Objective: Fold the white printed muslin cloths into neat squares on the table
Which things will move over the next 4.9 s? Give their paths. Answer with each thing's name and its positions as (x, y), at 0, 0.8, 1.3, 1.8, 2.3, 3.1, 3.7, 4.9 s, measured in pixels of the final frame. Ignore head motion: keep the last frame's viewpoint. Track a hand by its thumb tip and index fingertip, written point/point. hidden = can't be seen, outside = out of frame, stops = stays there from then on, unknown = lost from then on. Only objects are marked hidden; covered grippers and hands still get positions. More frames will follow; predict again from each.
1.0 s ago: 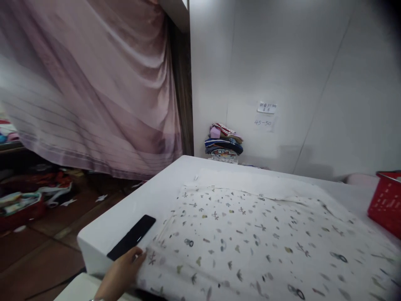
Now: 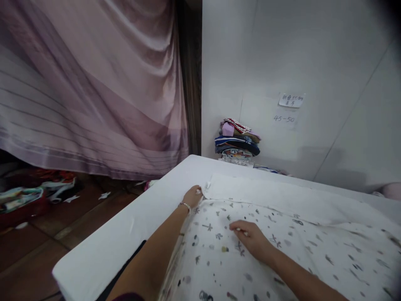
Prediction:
white printed muslin cloth: (279, 247) (283, 229) (288, 233) outside outside outside outside outside
left hand: (201, 194)/(201, 189) (212, 180)/(208, 184) (226, 198)/(231, 193) outside outside outside outside outside
right hand: (236, 229)/(229, 229) (237, 235)/(237, 241) (240, 238)/(242, 246) outside outside outside outside (349, 278)/(333, 258)

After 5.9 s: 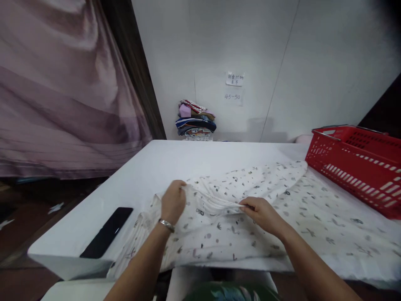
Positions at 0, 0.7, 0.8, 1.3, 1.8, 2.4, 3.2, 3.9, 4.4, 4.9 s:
white printed muslin cloth: (251, 219) (248, 217) (244, 214) (247, 221) (238, 226) (236, 221) (239, 224) stops
left hand: (180, 191)/(186, 185) (234, 212)/(236, 210) (232, 210)/(234, 210) (213, 203)/(206, 205) (175, 219)/(169, 224) (171, 238)/(166, 242) (171, 235)/(166, 243) (169, 239)/(166, 246) (169, 241)/(165, 248) (174, 243)/(172, 252)
right hand: (243, 207)/(239, 210) (240, 211)/(235, 211) (240, 210)/(236, 208) (272, 190)/(271, 178) (300, 184)/(293, 181) (260, 186)/(255, 186) (233, 202)/(225, 201) (227, 197)/(226, 201) (226, 194)/(225, 198) (233, 187)/(231, 189)

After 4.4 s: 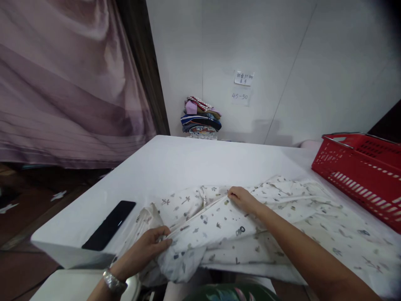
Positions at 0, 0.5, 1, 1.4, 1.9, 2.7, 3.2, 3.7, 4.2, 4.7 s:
white printed muslin cloth: (244, 227) (244, 228) (243, 230) (245, 230) (246, 228) (242, 225) (235, 222) (233, 219) (236, 220) (238, 221)
left hand: (173, 239)/(169, 246) (179, 242)/(176, 251) (179, 181)/(185, 178) (188, 189)/(191, 191) (210, 190)/(210, 184) (227, 219)/(224, 221) (218, 244)/(217, 243) unknown
right hand: (231, 195)/(230, 199) (239, 188)/(237, 191) (243, 187)/(241, 186) (250, 189)/(250, 188) (240, 196)/(238, 195) (258, 220)/(252, 213) (291, 200)/(281, 191) (290, 200)/(286, 203) (274, 188)/(274, 189) (271, 174)/(265, 166)

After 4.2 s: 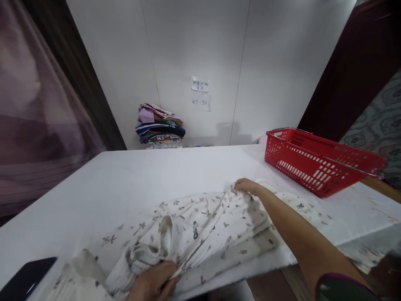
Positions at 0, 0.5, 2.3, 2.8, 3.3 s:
right hand: (235, 189)/(235, 189) (229, 176)/(224, 169) (211, 184)/(213, 183) stops

